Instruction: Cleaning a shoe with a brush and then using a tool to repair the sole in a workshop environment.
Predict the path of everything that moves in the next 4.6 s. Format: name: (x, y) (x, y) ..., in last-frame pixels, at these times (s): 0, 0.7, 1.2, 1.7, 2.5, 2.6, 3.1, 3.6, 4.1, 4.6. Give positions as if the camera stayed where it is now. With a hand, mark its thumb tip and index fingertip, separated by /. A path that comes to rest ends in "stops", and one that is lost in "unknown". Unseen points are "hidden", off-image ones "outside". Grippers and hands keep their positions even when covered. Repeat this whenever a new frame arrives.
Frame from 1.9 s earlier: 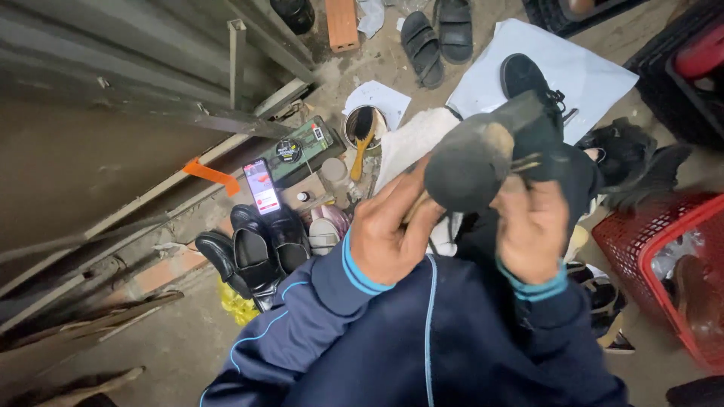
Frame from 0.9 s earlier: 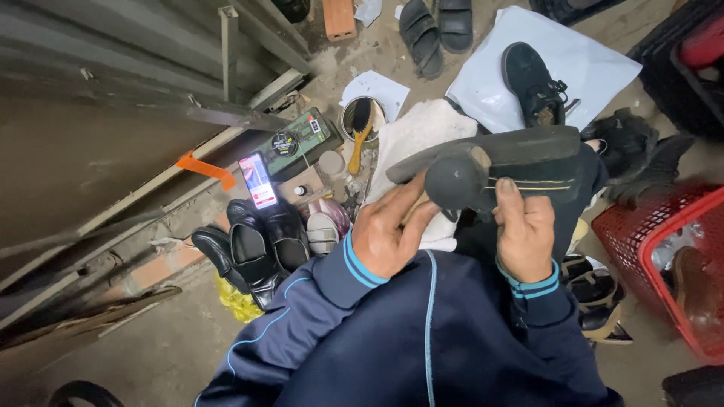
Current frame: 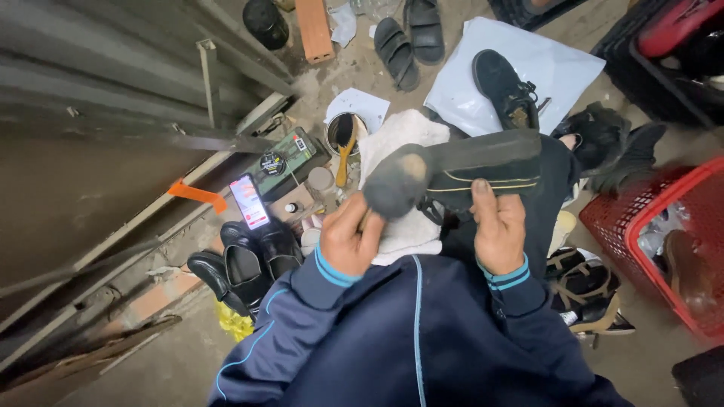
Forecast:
black rubber mallet with wooden handle: (395, 184) (398, 177) (398, 163) (392, 151) (361, 158) (376, 143) (364, 124) (401, 139) (411, 132) (390, 132)
black sneaker with gold stripes: (469, 172) (471, 180) (470, 181) (467, 172) (464, 176) (466, 175) (458, 166) (438, 160) (448, 154) (447, 155)
left hand: (382, 211)/(382, 189) (383, 202)/(378, 172) (386, 190)/(379, 161) (382, 180)/(381, 158) (360, 181)/(362, 165) (367, 168)/(369, 161) (357, 152)/(365, 168) (384, 162)/(377, 135) (401, 159)/(393, 134) (383, 166)/(384, 151)
right hand: (483, 185)/(474, 220) (441, 195)/(443, 181) (427, 211)/(435, 177) (411, 196)/(435, 199) (415, 186)/(424, 163) (419, 180)/(426, 161) (435, 174)/(429, 162) (460, 137)/(431, 132) (473, 121)/(447, 112) (486, 125)/(460, 121)

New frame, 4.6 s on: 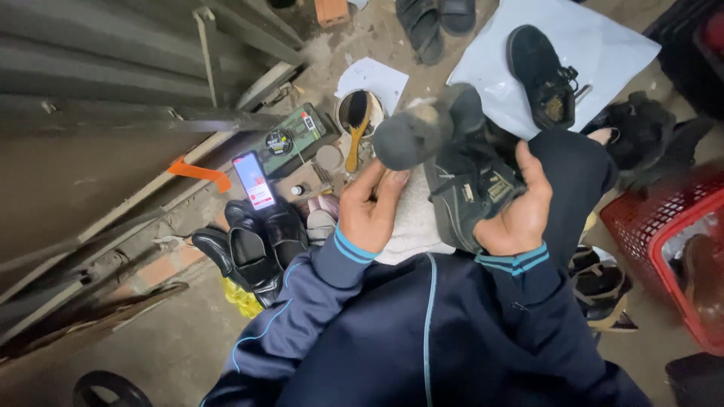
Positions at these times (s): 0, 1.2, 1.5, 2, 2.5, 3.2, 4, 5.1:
black rubber mallet with wooden handle: (407, 138) (389, 150) (385, 157) (392, 198) (373, 198) (403, 205) (410, 204) (404, 195)
black sneaker with gold stripes: (469, 170) (431, 167) (436, 169) (445, 171) (448, 161) (470, 167) (474, 161) (476, 162)
left hand: (397, 176)/(399, 159) (381, 181)/(379, 160) (370, 184)/(375, 188) (380, 218)/(385, 213) (360, 223)/(368, 221) (381, 226)/(386, 208) (391, 227)/(392, 199) (393, 215)/(396, 195)
right hand: (519, 143)/(488, 131) (461, 169)/(435, 156) (466, 173)/(443, 157) (495, 160)/(452, 143) (509, 144)/(469, 125) (492, 178)/(470, 222) (498, 166)/(479, 205) (482, 172)/(480, 194)

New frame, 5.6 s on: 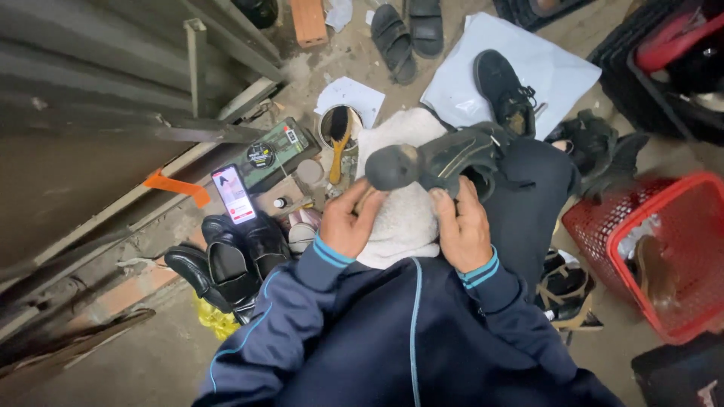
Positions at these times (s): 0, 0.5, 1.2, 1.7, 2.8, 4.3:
black rubber mallet with wooden handle: (391, 168) (393, 175) (376, 176) (391, 182) (427, 243) (482, 206)
black sneaker with gold stripes: (462, 158) (456, 158) (456, 160) (462, 172) (532, 229) (558, 215)
left hand: (372, 196)/(376, 193) (373, 206)/(376, 203) (369, 203)/(372, 186) (376, 208)/(381, 188) (398, 272)/(407, 253) (463, 222)/(474, 210)
right hand: (439, 194)/(432, 182) (419, 204)/(423, 180) (422, 201)/(426, 177) (427, 207)/(429, 180) (544, 256)/(539, 239) (518, 228)/(512, 233)

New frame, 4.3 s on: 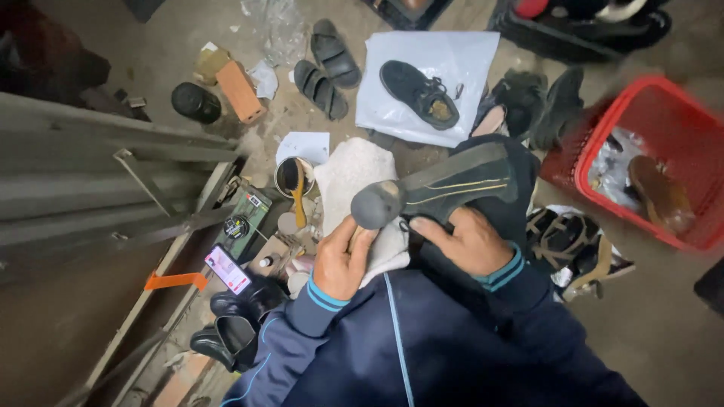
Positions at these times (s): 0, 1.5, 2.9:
black rubber mallet with wooden handle: (376, 206) (338, 166) (330, 169)
black sneaker with gold stripes: (452, 187) (417, 171) (416, 170)
left hand: (364, 227)/(371, 212) (331, 189)/(323, 170) (324, 192)/(312, 170)
right hand: (418, 212)/(427, 216) (412, 196)/(408, 176) (417, 193)/(405, 164)

